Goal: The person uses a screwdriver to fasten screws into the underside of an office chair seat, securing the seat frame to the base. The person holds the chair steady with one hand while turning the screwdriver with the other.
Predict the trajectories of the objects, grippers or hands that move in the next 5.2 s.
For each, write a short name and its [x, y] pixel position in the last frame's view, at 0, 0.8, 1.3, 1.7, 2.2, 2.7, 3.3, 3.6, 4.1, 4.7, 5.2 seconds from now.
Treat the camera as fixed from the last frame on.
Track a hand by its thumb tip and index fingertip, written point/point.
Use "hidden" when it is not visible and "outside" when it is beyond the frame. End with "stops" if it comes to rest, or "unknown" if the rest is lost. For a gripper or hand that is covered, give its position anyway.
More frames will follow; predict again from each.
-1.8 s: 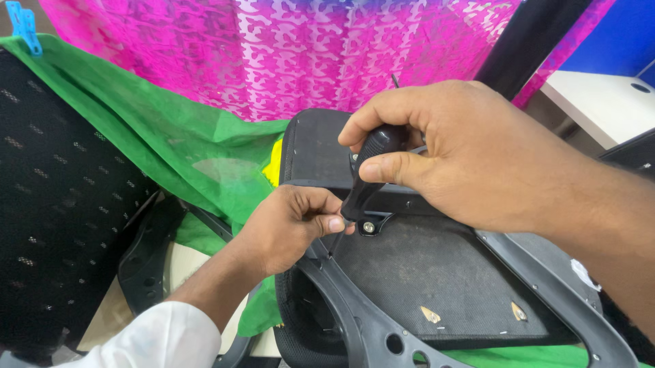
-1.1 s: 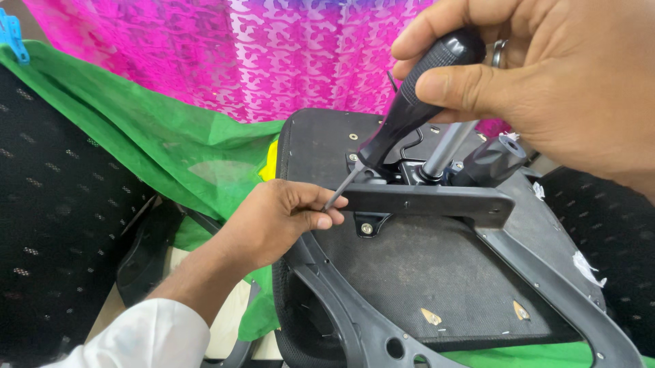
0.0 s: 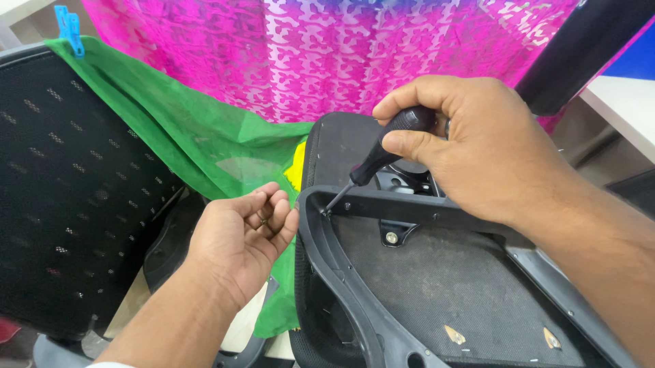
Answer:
black-handled screwdriver: [377, 158] [374, 162] [373, 164] [377, 161] [371, 156] [324, 137] [310, 138] [313, 140] stops
small dark screw: [264, 221] [273, 221] [275, 222] [276, 220] [276, 219] [281, 217] [285, 214] [284, 214] [284, 213] stops
left hand: [259, 195]/[273, 190] [265, 195]/[288, 196] [270, 195]/[291, 198] [273, 195]/[292, 198] [271, 194]/[292, 196] [279, 190]/[298, 193] [289, 185]/[305, 188] [291, 186]/[306, 188] [290, 184]/[307, 188] [291, 177]/[308, 186] [290, 175]/[305, 182]
right hand: [388, 146]/[381, 122] [383, 147]/[374, 127] [384, 142]/[382, 129] [382, 139]/[381, 124] [380, 137]/[371, 117] [326, 115]/[292, 79] [307, 108]/[281, 83] [313, 109]/[285, 86] [302, 115]/[288, 83] [304, 110]/[293, 77] [308, 109]/[294, 77]

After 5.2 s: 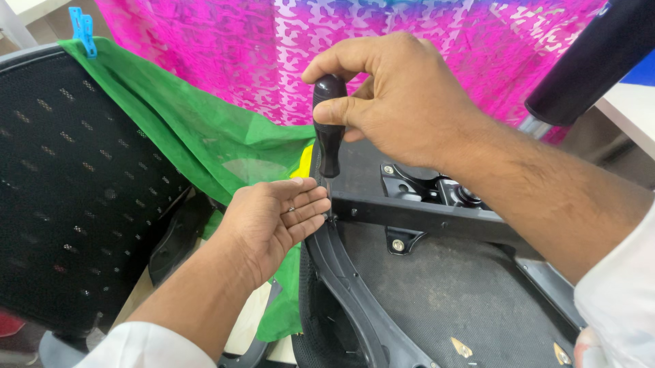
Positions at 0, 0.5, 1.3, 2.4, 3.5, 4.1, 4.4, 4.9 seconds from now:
black-handled screwdriver: [329, 141] [327, 142] [327, 143] [324, 141] [324, 145] [332, 154] [324, 162] [317, 157]
left hand: [299, 175]/[314, 184] [298, 174]/[315, 183] [300, 172]/[315, 183] [298, 171]/[314, 181] [316, 199]/[324, 197] [334, 203]/[335, 196] [331, 202]/[330, 198] [330, 202]/[326, 199]
right hand: [320, 110]/[307, 77] [316, 112]/[306, 76] [317, 113]/[306, 83] [323, 106]/[295, 83] [323, 116]/[302, 91] [343, 112]/[307, 99] [372, 141]/[352, 135] [334, 222]/[334, 221]

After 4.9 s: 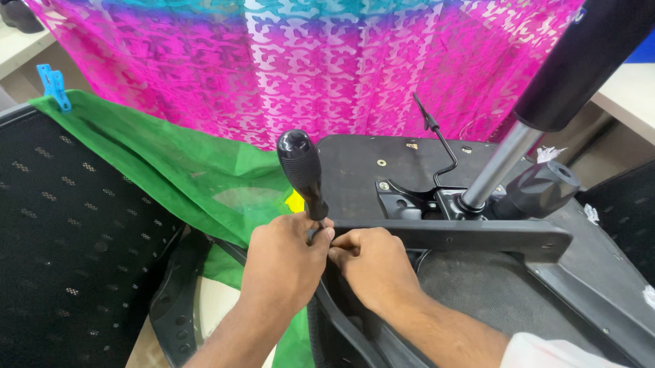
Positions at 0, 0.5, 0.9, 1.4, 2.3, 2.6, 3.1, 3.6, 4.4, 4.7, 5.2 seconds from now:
black-handled screwdriver: [308, 187] [322, 193] [314, 187] [248, 200] [191, 254] [214, 277] [268, 312] [303, 324] [308, 324] [319, 328] [426, 284]
left hand: [327, 232]/[323, 229] [332, 235]/[323, 244] [330, 234]/[324, 235] [300, 239]/[298, 233] [249, 251]/[253, 244] [264, 276]/[268, 269] [300, 315]/[301, 300] [307, 336]/[318, 316] [302, 328]/[316, 311] [304, 336]/[318, 316] outside/[361, 363]
right hand: [335, 251]/[335, 249] [330, 253]/[341, 253] [342, 254]/[341, 263] [332, 262]/[338, 282] [347, 264]/[347, 269] [338, 264]/[341, 275] [334, 265]/[341, 278] [335, 265]/[340, 276] [330, 267]/[335, 279] [330, 261]/[336, 273] [481, 275]/[462, 186]

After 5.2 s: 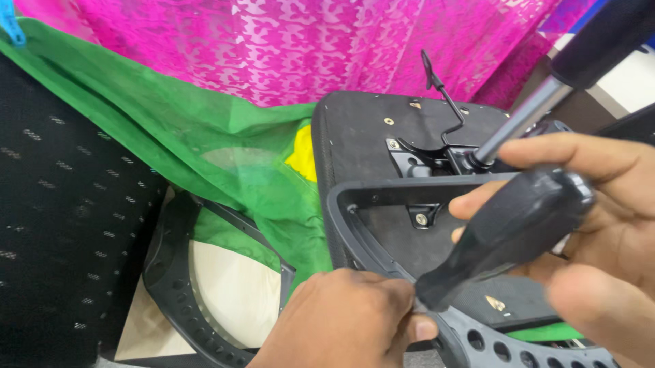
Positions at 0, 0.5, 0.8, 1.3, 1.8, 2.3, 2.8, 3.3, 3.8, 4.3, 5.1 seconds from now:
black-handled screwdriver: [476, 254] outside outside outside outside [594, 328] [599, 334] [588, 334] [598, 339] [591, 343] [542, 296]
small dark screw: hidden [510, 287] [529, 303] [537, 335] [499, 349] [472, 357] outside outside outside outside outside
left hand: [427, 330]/[393, 325] [444, 278]/[455, 276] [455, 246]/[443, 268] [418, 223]/[411, 256] [395, 256]/[402, 275] [414, 359]/outside [413, 346]/[437, 361] [432, 298]/[433, 306] [407, 271]/[403, 260] [439, 340]/[444, 325] [473, 353]/[490, 346]
right hand: [569, 245]/[526, 162] outside outside outside outside [653, 316]/outside [651, 330]/outside [644, 335]/[651, 264] [648, 337]/outside [643, 345]/[649, 273] [574, 302]/[570, 236]

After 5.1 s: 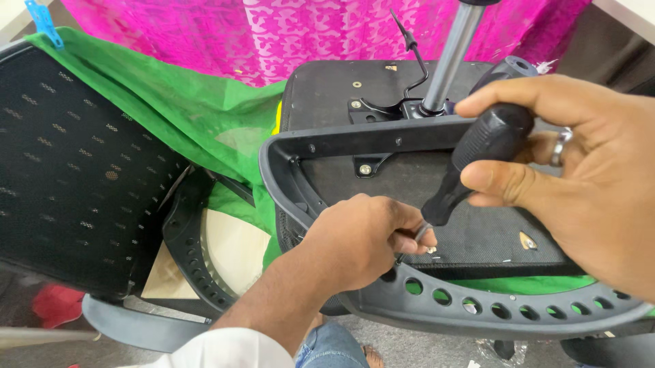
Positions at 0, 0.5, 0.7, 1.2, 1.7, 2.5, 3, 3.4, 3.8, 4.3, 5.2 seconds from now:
black-handled screwdriver: [457, 182] [453, 184] [445, 189] [448, 191] [448, 192] [442, 189] [442, 189] [451, 201] [430, 196] [424, 203] [442, 200]
left hand: [407, 246]/[428, 242] [406, 247]/[420, 246] [416, 250]/[427, 245] [407, 246]/[428, 249] [410, 248]/[418, 250] [390, 245]/[422, 242] [411, 242]/[415, 240] [419, 260]/[398, 241] [412, 267]/[401, 251] [399, 264]/[402, 257] [389, 267]/[396, 259]
right hand: [470, 175]/[467, 114] [488, 149]/[457, 110] [492, 155]/[445, 123] [508, 147]/[471, 133] [512, 143]/[474, 131] [482, 159]/[468, 109] [490, 161]/[451, 144] [470, 169]/[451, 134] [477, 169]/[434, 147] [463, 175]/[428, 141] [490, 179]/[473, 139]

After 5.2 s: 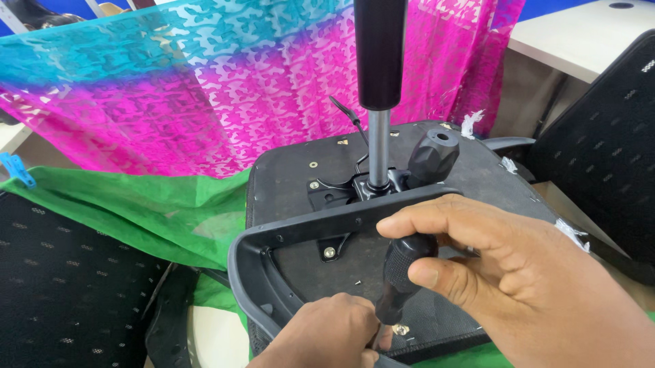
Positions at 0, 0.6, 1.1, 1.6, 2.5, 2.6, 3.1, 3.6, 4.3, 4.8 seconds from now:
black-handled screwdriver: [397, 286] [407, 292] [409, 297] [412, 292] [423, 287] [421, 286] [409, 279] [396, 278] [380, 279] [388, 284]
small dark screw: hidden hidden hidden hidden [369, 353] [368, 354] [367, 354] outside stops
left hand: [364, 360]/[371, 347] [366, 359]/[379, 346] [360, 359]/[371, 349] [366, 354]/[375, 344] [364, 351]/[376, 346] [364, 351]/[376, 346] [365, 348]/[379, 338] [370, 343]/[378, 340] [380, 347]/[387, 340] [375, 344]/[383, 340]
right hand: [424, 274]/[405, 232] [442, 281]/[419, 238] [449, 289]/[427, 243] [440, 292]/[419, 240] [458, 264]/[440, 215] [453, 263]/[436, 213] [435, 257]/[409, 227] [403, 251]/[380, 218] [403, 227]/[377, 227] [414, 241]/[383, 224]

